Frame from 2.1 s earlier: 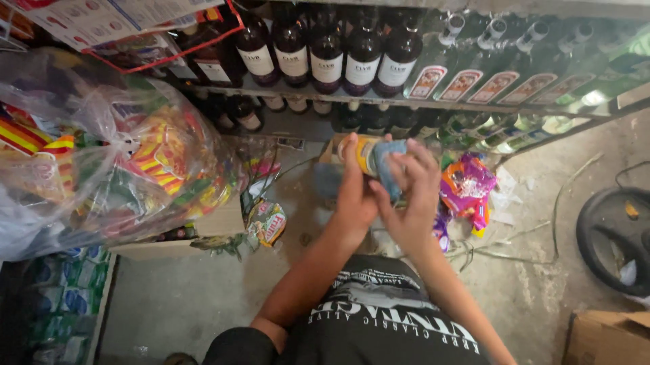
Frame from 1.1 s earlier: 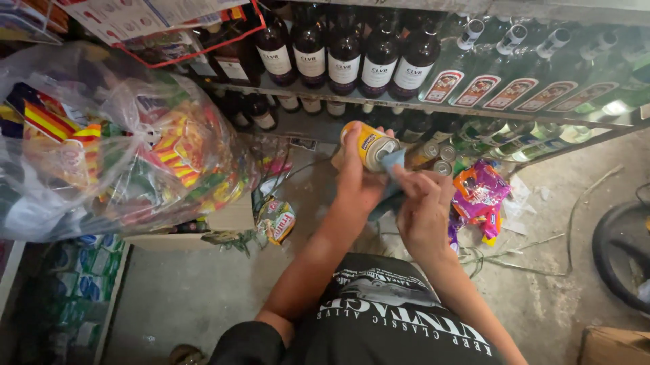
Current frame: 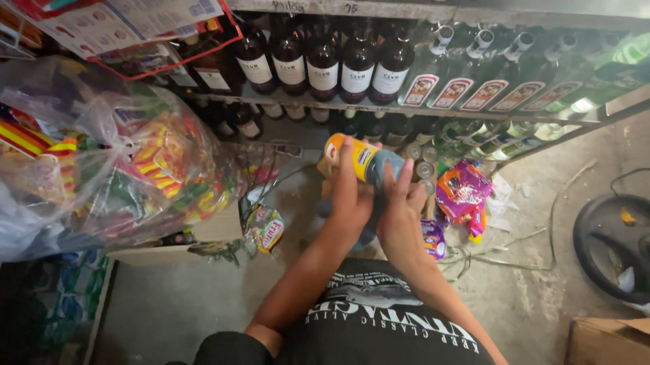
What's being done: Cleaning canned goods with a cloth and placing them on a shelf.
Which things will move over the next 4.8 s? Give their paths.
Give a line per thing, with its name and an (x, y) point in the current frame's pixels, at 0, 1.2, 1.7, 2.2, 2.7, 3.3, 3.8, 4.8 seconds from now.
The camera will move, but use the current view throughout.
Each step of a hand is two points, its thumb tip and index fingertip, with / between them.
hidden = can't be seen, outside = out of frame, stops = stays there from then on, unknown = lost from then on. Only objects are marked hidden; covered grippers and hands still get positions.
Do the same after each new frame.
yellow corned beef can: (353, 157) (361, 188) (372, 166) (375, 182) (370, 173) (366, 176) (363, 164) (344, 136)
blue cloth: (380, 182) (380, 157) (381, 183) (391, 173) (366, 221) (376, 172) (371, 200) (346, 156)
left hand: (344, 146)/(355, 143) (345, 148)/(378, 148) (354, 145)/(362, 128) (362, 156)/(380, 151) (361, 150)/(361, 135) (364, 164)/(361, 139) (351, 145)/(354, 132) (332, 135)/(342, 121)
right hand: (390, 209)/(402, 164) (366, 200)/(363, 160) (378, 192)/(399, 156) (396, 151)/(414, 101) (397, 168)/(377, 147) (376, 158)/(397, 113) (411, 147)/(397, 141) (349, 201)/(348, 153)

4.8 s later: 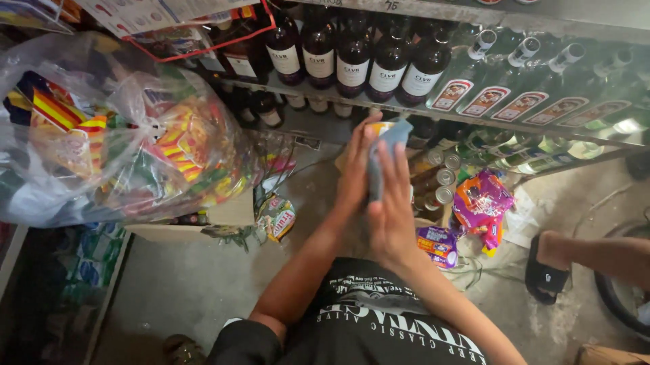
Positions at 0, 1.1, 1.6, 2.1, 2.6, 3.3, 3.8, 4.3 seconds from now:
yellow corned beef can: (379, 134) (382, 155) (395, 157) (394, 161) (383, 159) (385, 170) (389, 171) (389, 177)
blue cloth: (384, 157) (384, 187) (385, 209) (422, 190) (470, 194) (411, 201) (398, 216) (414, 204)
left hand: (367, 131)/(378, 118) (378, 137)/(407, 123) (379, 151)/(394, 118) (412, 177)/(398, 135) (402, 174)/(384, 132) (399, 184)/(399, 140) (401, 184)/(403, 143) (404, 196)/(411, 152)
right hand: (383, 204)/(386, 153) (381, 193)/(396, 147) (427, 163)/(407, 155) (477, 146)/(452, 147) (496, 151)/(514, 155) (410, 179)/(406, 157) (432, 193)/(416, 167) (429, 214)/(410, 169)

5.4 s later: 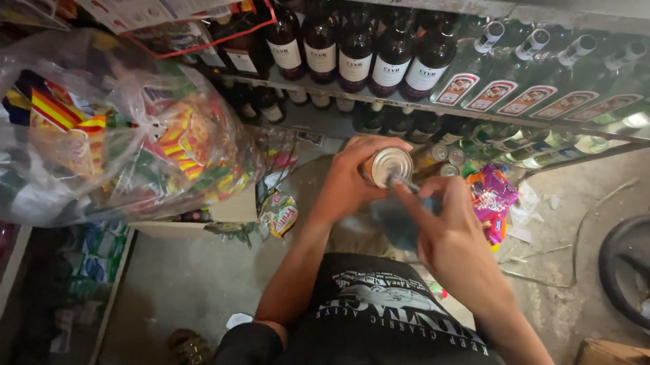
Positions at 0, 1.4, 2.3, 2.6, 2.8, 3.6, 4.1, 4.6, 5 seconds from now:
yellow corned beef can: (387, 168) (383, 177) (394, 169) (396, 160) (400, 161) (400, 152) (401, 153) (398, 157) (387, 167)
blue cloth: (401, 218) (393, 219) (422, 206) (434, 182) (419, 189) (439, 187) (423, 183) (408, 209) (410, 195)
left hand: (399, 189)/(404, 145) (396, 184)/(399, 159) (404, 186)/(416, 156) (405, 175)/(415, 141) (407, 181)/(420, 142) (417, 169)/(419, 134) (414, 168)/(422, 134) (416, 171)/(415, 140) (400, 182)/(403, 148)
right hand: (423, 229)/(394, 187) (418, 231)/(383, 194) (456, 210)/(415, 170) (454, 198)/(413, 154) (447, 192)/(411, 149) (466, 204)/(421, 160) (450, 181)/(414, 141) (439, 212)/(392, 174) (436, 198)/(399, 164)

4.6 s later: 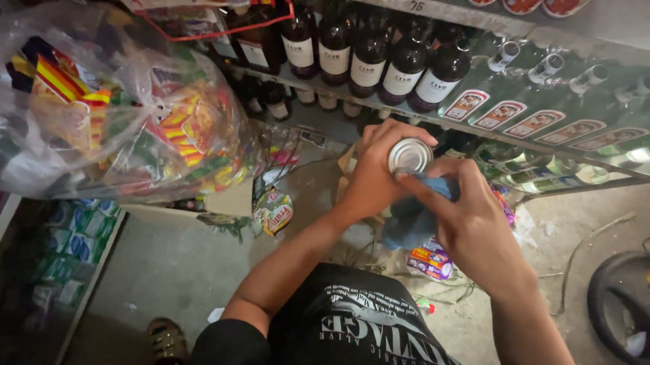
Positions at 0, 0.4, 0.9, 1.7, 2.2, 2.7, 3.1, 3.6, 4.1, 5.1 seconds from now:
yellow corned beef can: (409, 159) (397, 168) (396, 164) (400, 161) (395, 157) (397, 169) (406, 177) (401, 179) (399, 182) (389, 172)
blue cloth: (414, 213) (417, 198) (398, 222) (395, 216) (434, 210) (413, 210) (411, 227) (406, 218) (412, 219) (396, 221)
left hand: (426, 175)/(429, 144) (408, 185)/(415, 150) (416, 177)/(415, 145) (408, 171)/(416, 144) (377, 121)/(410, 104) (385, 139)/(412, 114) (382, 140)/(418, 120) (391, 148)/(411, 135) (382, 154)/(399, 145) (367, 141)/(383, 124)
right hand: (445, 218)/(403, 176) (443, 204)/(410, 166) (441, 224)/(409, 175) (424, 224)/(396, 182) (456, 219)/(432, 180) (429, 209)/(405, 182) (450, 192)/(426, 155) (443, 196)/(421, 167) (436, 211)/(410, 179) (422, 216)/(397, 187)

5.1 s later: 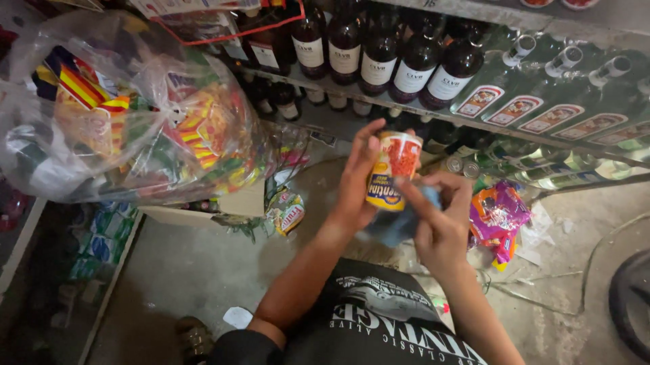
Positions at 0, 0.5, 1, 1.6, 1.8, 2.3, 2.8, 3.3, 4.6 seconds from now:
yellow corned beef can: (393, 170) (373, 160) (379, 161) (382, 169) (387, 167) (385, 161) (389, 167) (388, 162) (393, 165)
blue cloth: (401, 218) (401, 212) (393, 211) (402, 227) (399, 208) (397, 209) (411, 211) (406, 198) (410, 202)
left hand: (370, 140)/(386, 123) (355, 137)/(375, 134) (354, 140)/(365, 144) (359, 151)/(373, 153) (393, 185)/(385, 148) (364, 137)/(376, 140) (377, 156)/(383, 150) (371, 138)/(381, 143) (418, 186)/(396, 147)
right hand: (427, 213)/(401, 184) (425, 222)/(397, 194) (405, 223)/(379, 186) (428, 220)/(405, 179) (406, 225)/(385, 186) (404, 224)/(380, 187) (423, 220)/(403, 182) (417, 208)/(395, 171) (421, 213)/(401, 175)

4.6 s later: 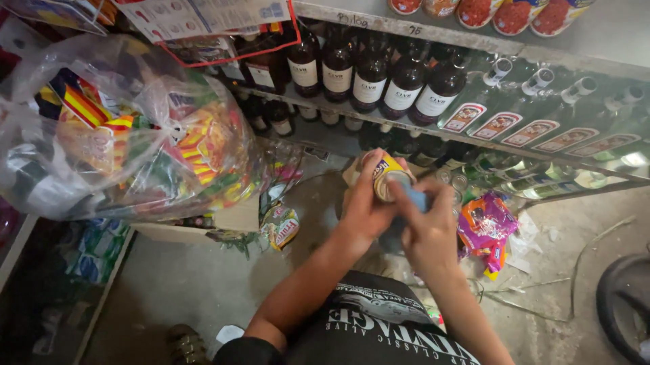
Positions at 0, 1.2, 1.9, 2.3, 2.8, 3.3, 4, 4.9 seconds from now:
yellow corned beef can: (387, 175) (386, 171) (388, 169) (388, 168) (385, 174) (382, 173) (385, 175) (379, 162)
blue cloth: (404, 211) (404, 218) (400, 225) (409, 210) (395, 229) (403, 218) (408, 193) (416, 220)
left hand: (410, 195)/(389, 159) (370, 147)/(377, 148) (374, 143)/(382, 150) (373, 140)/(379, 146) (371, 149)/(375, 156) (372, 149)/(379, 153) (371, 152)/(379, 158) (398, 156)/(369, 120)
right hand: (415, 221)/(395, 185) (420, 232)/(393, 196) (427, 224)/(402, 186) (424, 221)/(400, 183) (421, 225)/(394, 191) (425, 218)/(404, 183) (411, 211)/(393, 177) (451, 211)/(429, 176)

